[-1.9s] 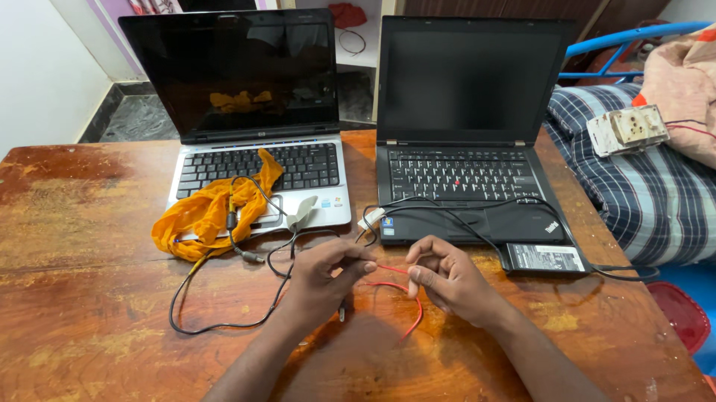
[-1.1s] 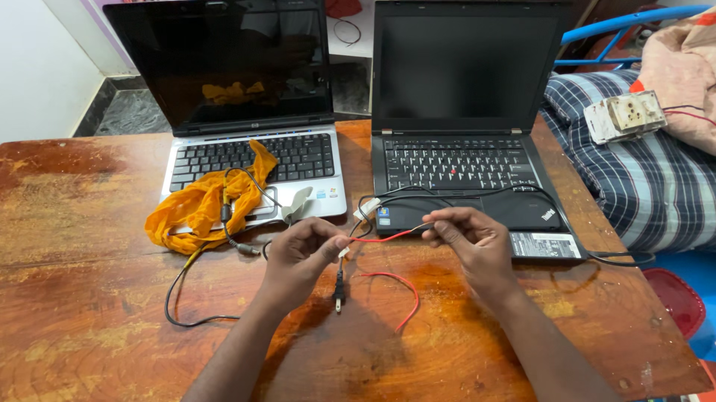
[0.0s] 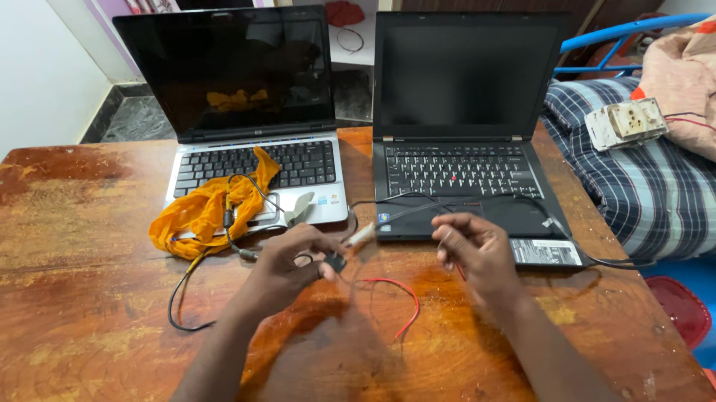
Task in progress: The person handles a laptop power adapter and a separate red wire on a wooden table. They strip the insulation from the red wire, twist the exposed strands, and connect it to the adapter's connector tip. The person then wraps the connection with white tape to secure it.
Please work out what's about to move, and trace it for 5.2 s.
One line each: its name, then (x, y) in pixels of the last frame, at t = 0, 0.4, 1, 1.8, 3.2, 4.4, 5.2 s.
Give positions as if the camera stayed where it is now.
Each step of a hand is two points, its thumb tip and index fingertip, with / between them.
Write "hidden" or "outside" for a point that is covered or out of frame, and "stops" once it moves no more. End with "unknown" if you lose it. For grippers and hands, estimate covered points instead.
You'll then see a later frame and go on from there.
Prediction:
short red wire: (458, 264) (449, 246) (422, 253) (420, 254) (420, 254) (414, 260) (413, 273)
black adapter power cord with plug: (333, 262) (387, 236) (382, 245) (385, 249) (387, 251) (382, 258) (385, 265)
left hand: (335, 270)/(339, 254) (399, 250)/(384, 231) (395, 257)/(379, 244) (389, 255)/(383, 242) (394, 258)/(386, 245) (396, 270)/(390, 251) (402, 281)/(401, 261)
right hand: (442, 231)/(436, 225) (429, 243)/(424, 238) (413, 258)/(407, 250) (410, 256)/(407, 253) (409, 252)/(409, 248) (414, 258)/(413, 255) (429, 233)/(427, 232)

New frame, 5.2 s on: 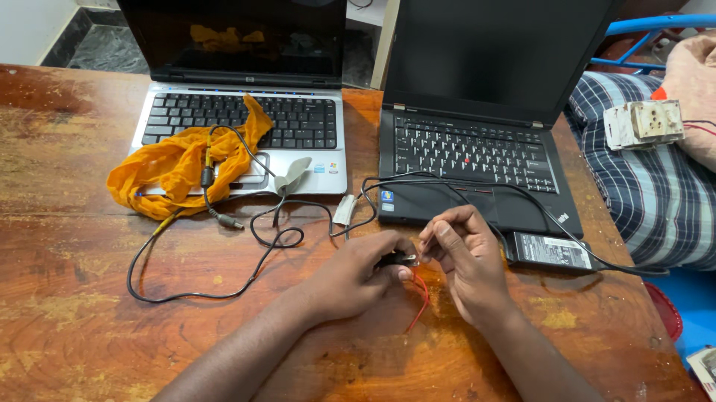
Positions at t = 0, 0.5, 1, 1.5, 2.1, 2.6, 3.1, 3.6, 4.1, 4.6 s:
short red wire: (421, 268) (417, 263) (414, 266) (409, 259) (416, 245) (432, 241) (413, 250) (419, 248) (416, 245) (405, 236)
black adapter power cord with plug: (395, 258) (388, 251) (389, 251) (380, 243) (377, 244) (373, 236) (383, 246) (389, 247) (390, 250) (373, 246)
left hand: (409, 277)/(410, 254) (412, 264)/(405, 246) (414, 262)/(412, 236) (398, 254)/(397, 237) (396, 246)/(390, 237) (394, 241)/(390, 229) (400, 254)/(401, 243) (400, 247)/(404, 243) (401, 244)/(408, 242) (401, 230)/(395, 229)
right hand: (444, 227)/(441, 225) (439, 224)/(435, 225) (420, 231)/(417, 235) (425, 229)/(422, 232) (434, 251)/(441, 247) (409, 298)/(417, 278) (422, 254)/(420, 243) (419, 255)/(419, 238) (423, 252)/(418, 237) (415, 245)/(411, 231)

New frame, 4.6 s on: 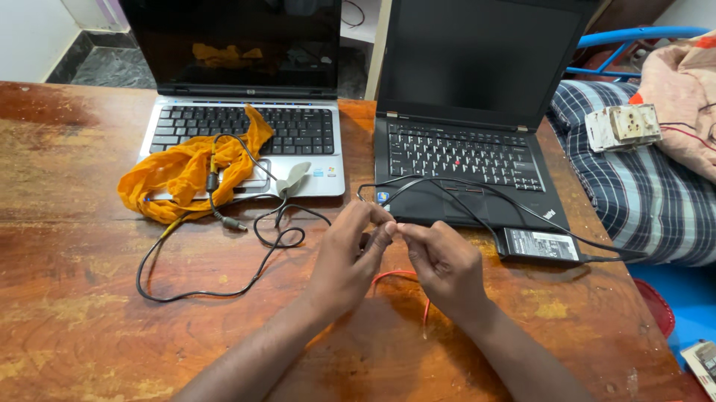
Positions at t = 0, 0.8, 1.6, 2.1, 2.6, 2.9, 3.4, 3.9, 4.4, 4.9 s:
short red wire: (399, 228) (394, 229) (402, 231) (412, 235) (401, 238) (411, 223) (390, 205) (412, 208) (409, 227) (397, 277)
black adapter power cord with plug: (369, 238) (362, 234) (387, 251) (397, 260) (390, 272) (385, 272) (377, 249) (396, 259) (401, 269) (405, 286)
left hand: (395, 222)/(390, 222) (380, 219)/(369, 226) (377, 235)/(383, 235) (409, 284)/(399, 254) (395, 246)/(391, 238) (387, 243)/(385, 248) (372, 233)/(368, 237) (388, 233)/(387, 234) (394, 248)/(394, 244) (393, 268)/(398, 262)
right hand: (409, 237)/(404, 224) (402, 236)/(398, 224) (408, 234)/(401, 232) (414, 237)/(413, 233) (403, 241)/(407, 234) (391, 254)/(417, 228) (365, 281)/(370, 269) (408, 239)/(423, 242) (418, 225)/(433, 229) (418, 226)/(414, 226)

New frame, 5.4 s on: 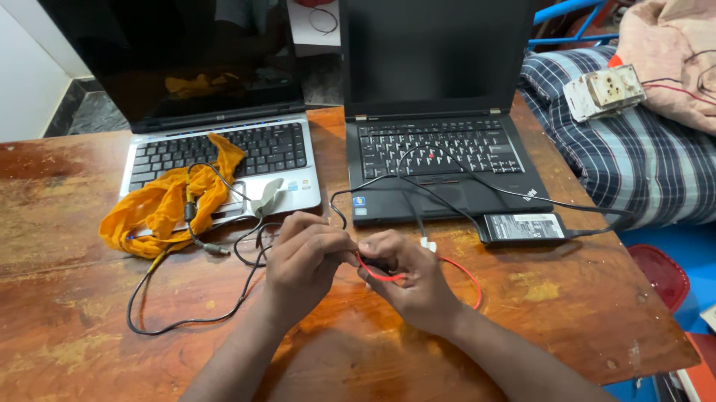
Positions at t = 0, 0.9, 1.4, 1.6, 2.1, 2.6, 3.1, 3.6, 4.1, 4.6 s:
short red wire: (377, 276) (367, 246) (381, 227) (378, 215) (372, 245) (374, 264) (368, 269) (340, 285) (344, 253) (337, 243)
black adapter power cord with plug: (380, 265) (382, 224) (387, 230) (388, 234) (375, 255) (380, 271) (384, 263) (370, 255) (387, 248) (389, 245)
left hand: (349, 246)/(347, 241) (363, 245)/(360, 226) (338, 225)/(349, 216) (362, 244)/(364, 228) (350, 240)/(357, 235) (355, 250)/(366, 244) (366, 253)/(371, 246) (355, 256)/(369, 239) (352, 254)/(357, 240) (364, 246)/(359, 232)
right hand: (364, 272)/(366, 250) (374, 242)/(367, 228) (365, 246)/(365, 230) (368, 246)/(371, 233) (377, 238)/(374, 235) (378, 232)/(372, 233) (381, 230)/(375, 226) (364, 262)/(363, 245) (377, 253)/(380, 241) (383, 246)/(379, 233)

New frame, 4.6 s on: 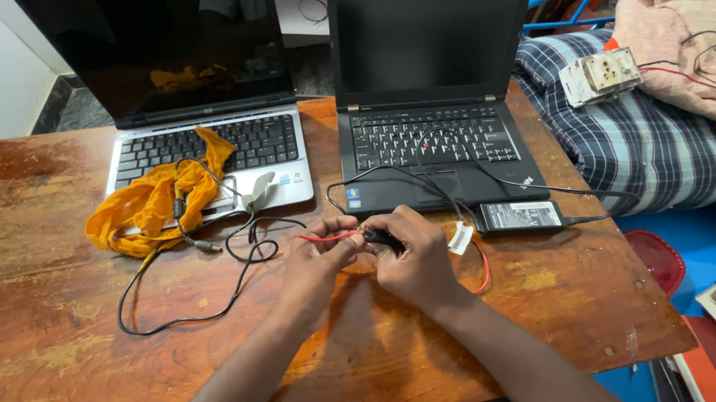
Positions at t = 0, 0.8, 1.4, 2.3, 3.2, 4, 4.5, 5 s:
short red wire: (329, 238) (329, 261) (323, 260) (311, 234) (306, 245) hidden hidden (340, 247)
black adapter power cord with plug: (381, 238) (375, 239) (376, 240) (374, 238) (366, 244) (383, 227) (380, 232) (385, 240)
left hand: (356, 239)/(352, 226) (358, 248)/(357, 233) (357, 238)/(349, 240) (349, 231)/(354, 219) (352, 239)/(355, 245) (343, 240)/(351, 226) (358, 249)/(355, 234) (360, 240)/(356, 231)
right hand: (375, 238)/(371, 226) (365, 252)/(365, 228) (368, 245)/(368, 231) (378, 240)/(381, 228) (375, 238)/(359, 229) (377, 231)/(374, 204) (385, 238)/(370, 212) (382, 238)/(378, 229)

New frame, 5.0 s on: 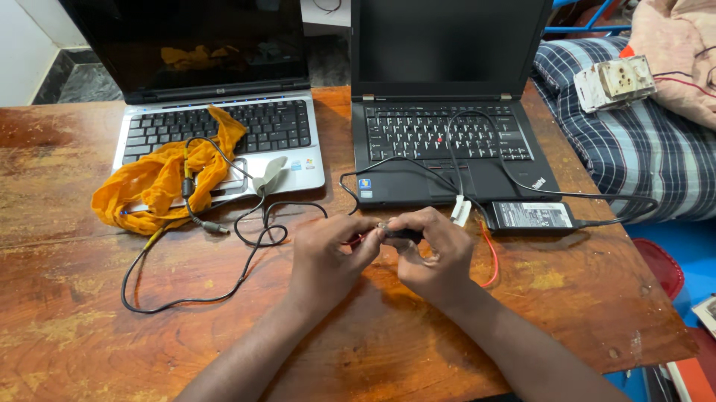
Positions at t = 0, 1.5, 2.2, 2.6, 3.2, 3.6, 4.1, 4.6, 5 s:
short red wire: (358, 238) (365, 258) (361, 270) (373, 243) (390, 228) (395, 216) (390, 222) (396, 218) (390, 223)
black adapter power cord with plug: (403, 233) (395, 229) (390, 235) (403, 212) (435, 189) stops
left hand: (378, 232)/(375, 223) (359, 220)/(377, 246) (370, 236)/(379, 251) (374, 225)/(383, 238) (375, 234)/(371, 225) (367, 227)/(367, 200) (361, 230)/(374, 210) (364, 209)/(363, 244) (377, 231)/(378, 216)
right hand: (399, 232)/(397, 222) (412, 231)/(414, 222) (401, 236)/(403, 225) (416, 223)/(391, 200) (392, 242)/(379, 217) (399, 219)/(396, 213) stops

